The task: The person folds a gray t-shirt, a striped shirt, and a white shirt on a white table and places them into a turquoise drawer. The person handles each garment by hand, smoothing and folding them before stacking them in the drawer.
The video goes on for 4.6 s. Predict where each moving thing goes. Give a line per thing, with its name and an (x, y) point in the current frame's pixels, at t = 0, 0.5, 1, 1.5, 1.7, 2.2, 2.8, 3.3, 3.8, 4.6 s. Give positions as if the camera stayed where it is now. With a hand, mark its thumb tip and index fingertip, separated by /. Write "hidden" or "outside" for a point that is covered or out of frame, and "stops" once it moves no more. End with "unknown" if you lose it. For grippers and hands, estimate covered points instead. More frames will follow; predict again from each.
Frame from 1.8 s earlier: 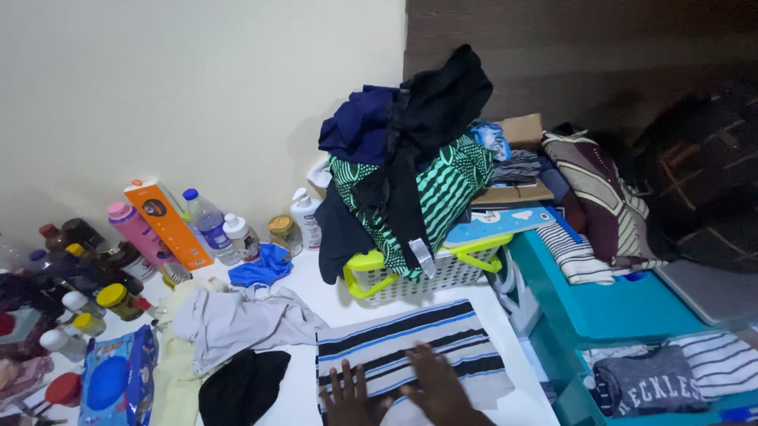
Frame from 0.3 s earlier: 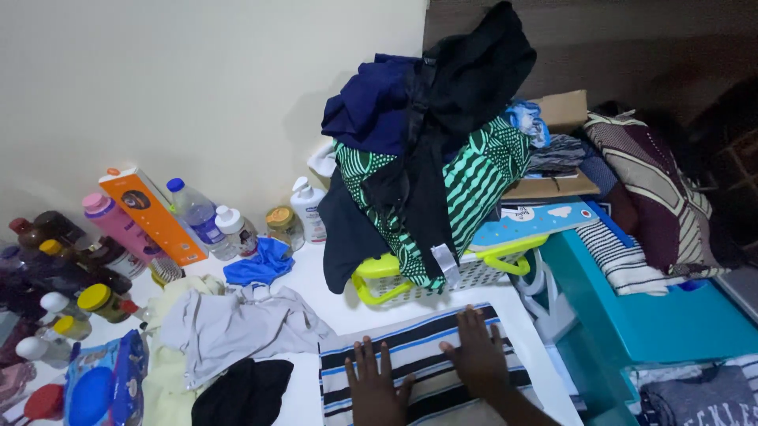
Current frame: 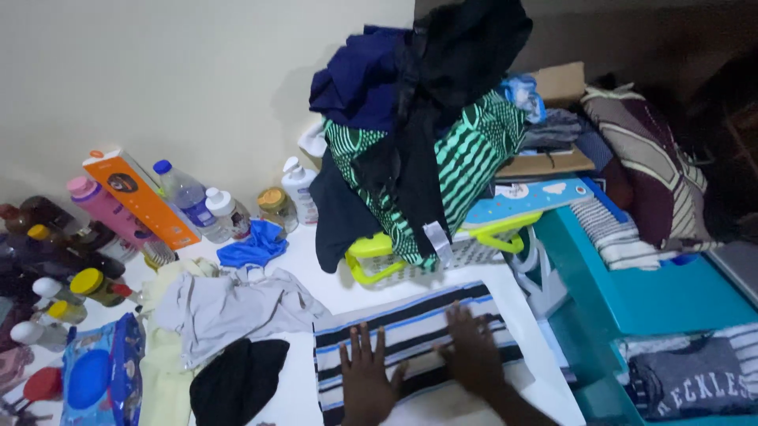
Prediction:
gray shirt with black and blue stripes: (417, 346) (418, 370) (421, 369) (428, 366) (430, 367) (443, 369) (443, 366) (421, 411) (433, 387) (430, 383)
left hand: (407, 366)/(379, 329) (398, 404)/(363, 367) outside/(366, 386) outside/(376, 398) outside/(387, 424) outside/(361, 413) (350, 406)/(342, 399) (366, 390)/(373, 395) (411, 327)/(411, 326) (389, 366)/(372, 357)
right hand: (434, 351)/(449, 311) (447, 379)/(464, 340) (434, 402)/(449, 355) (436, 377)/(453, 350) (444, 382)/(457, 349) outside (432, 416)/(429, 414) (453, 425)/(436, 409) (489, 364)/(488, 355) (483, 367)/(493, 351)

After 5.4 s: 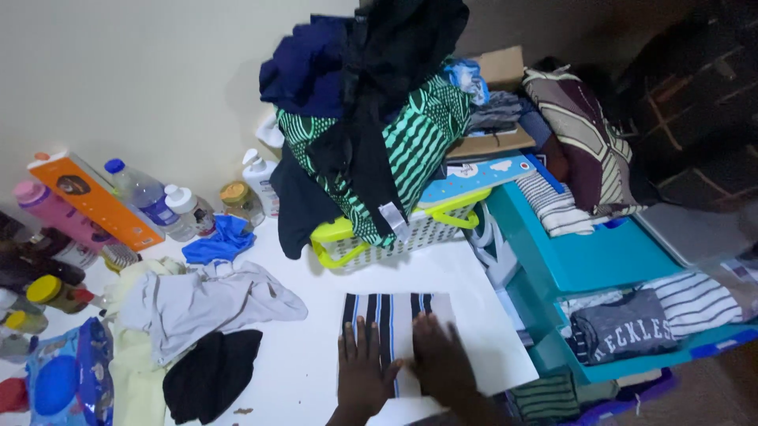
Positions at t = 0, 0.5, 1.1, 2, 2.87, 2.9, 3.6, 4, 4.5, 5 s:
gray shirt with black and blue stripes: (397, 341) (400, 348) (395, 341) (383, 339) (381, 357) stops
left hand: (401, 364)/(374, 325) (399, 363)/(373, 331) (395, 365)/(371, 330) (395, 387)/(357, 351) (378, 423)/(364, 387) outside/(365, 387) (363, 412)/(363, 391) outside/(379, 404) outside/(381, 398) (361, 419)/(364, 406)
right hand: (408, 363)/(419, 321) (406, 362)/(411, 320) (403, 367)/(412, 329) (397, 373)/(399, 328) (412, 379)/(404, 348) (412, 380)/(404, 348) outside/(394, 400) (416, 413)/(406, 381) outside/(407, 409) (425, 412)/(416, 407)

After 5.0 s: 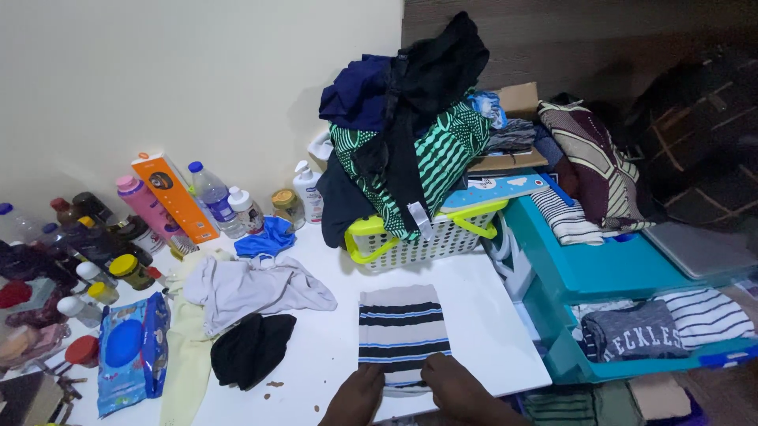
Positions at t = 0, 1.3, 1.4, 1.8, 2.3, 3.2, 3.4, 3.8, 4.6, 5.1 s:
gray shirt with black and blue stripes: (403, 336) (400, 329) (401, 330) (402, 333) (402, 335) (408, 334) (407, 334) (411, 333) (404, 342) (405, 356)
left hand: (379, 390)/(382, 378) (380, 370)/(368, 354) (377, 362)/(368, 355) (368, 350)/(362, 352) (370, 357)/(358, 351) (385, 386)/(376, 355) (389, 387)/(379, 356) (395, 392)/(377, 357) (373, 385)/(375, 364) (371, 406)/(379, 367)
right hand: (437, 389)/(429, 384) (443, 340)/(453, 350) (443, 336)/(456, 347) (443, 334)/(452, 351) (443, 343)/(457, 321) (390, 412)/(398, 362) (413, 380)/(439, 338) (400, 398)/(407, 350) (451, 395)/(443, 360) (456, 387)/(446, 369)

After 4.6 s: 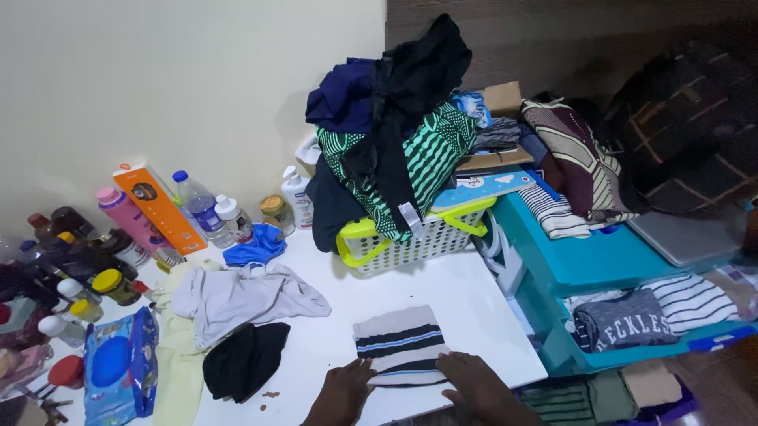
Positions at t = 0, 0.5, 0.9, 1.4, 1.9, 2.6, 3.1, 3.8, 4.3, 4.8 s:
gray shirt with black and blue stripes: (400, 347) (402, 360) (403, 360) (403, 361) (400, 361) (409, 359) (403, 361) (404, 360) (398, 360) (394, 360)
left hand: (371, 391)/(372, 370) (369, 413)/(377, 373) (369, 387)/(362, 381) (363, 364)/(362, 371) (363, 364)/(355, 374) (414, 379)/(397, 344) (391, 395)/(352, 358) (389, 393)/(352, 350) (386, 396)/(368, 348) (361, 380)/(360, 352)
right hand: (449, 398)/(440, 363) (454, 389)/(443, 372) (440, 370)/(444, 363) (443, 354)/(457, 360) (437, 347)/(450, 349) (378, 379)/(387, 345) (433, 372)/(453, 332) (431, 369)/(452, 331) (422, 384)/(414, 343) (431, 370)/(422, 344)

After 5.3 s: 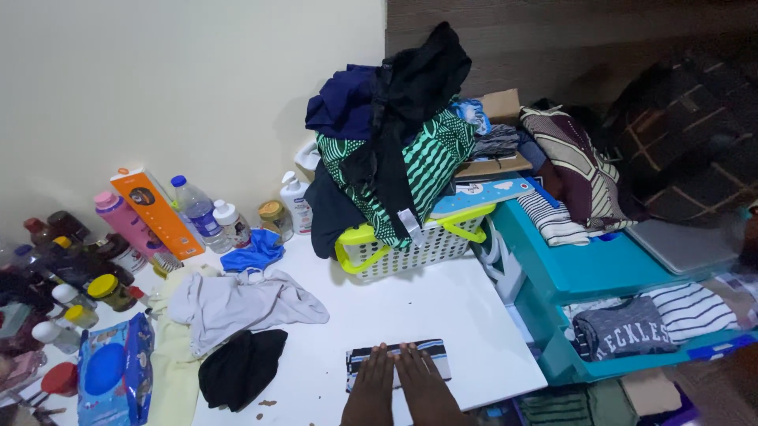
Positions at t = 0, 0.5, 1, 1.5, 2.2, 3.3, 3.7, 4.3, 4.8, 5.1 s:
gray shirt with black and blue stripes: (397, 364) (407, 366) (405, 364) (403, 366) (385, 349) (393, 362) (389, 371) (391, 387) (393, 355) (401, 374)
left hand: (389, 389)/(389, 349) (400, 410)/(380, 349) (404, 403)/(366, 346) (412, 411)/(392, 359) (406, 378)/(385, 347) (401, 391)/(399, 361) (394, 401)/(367, 361) (368, 405)/(361, 370) (363, 369)/(367, 359) (376, 408)/(374, 384)
right hand: (403, 394)/(399, 353) (417, 377)/(443, 332) (430, 385)/(447, 343) (414, 404)/(415, 356) (409, 401)/(413, 388) (386, 373)/(388, 343) (390, 399)/(403, 354) (427, 382)/(418, 354) (426, 354)/(420, 346) (448, 387)/(438, 371)

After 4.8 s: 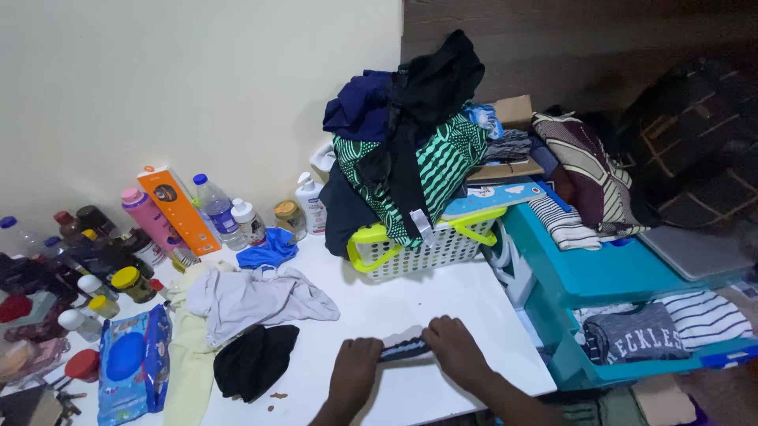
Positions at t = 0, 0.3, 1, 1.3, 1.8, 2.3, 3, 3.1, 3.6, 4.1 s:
gray shirt with black and blue stripes: (403, 348) (410, 368) (413, 365) (407, 364) (409, 363) (404, 365) (404, 362) (404, 363) (408, 361) (416, 352)
left hand: (373, 361)/(377, 352) (385, 401)/(383, 378) (411, 404)/(384, 356) (403, 396)/(371, 354) (405, 400)/(372, 355) (415, 409)/(391, 359) (391, 384)/(390, 355) (387, 384)/(389, 356) (373, 388)/(386, 355) (378, 343)/(381, 347)
right hand: (434, 348)/(429, 340) (456, 382)/(447, 366) (444, 359)/(454, 340) (429, 364)/(438, 353) (442, 352)/(444, 350) (409, 394)/(415, 350) (429, 388)/(412, 365) (429, 398)/(417, 359) (441, 371)/(423, 346) (446, 333)/(449, 336)

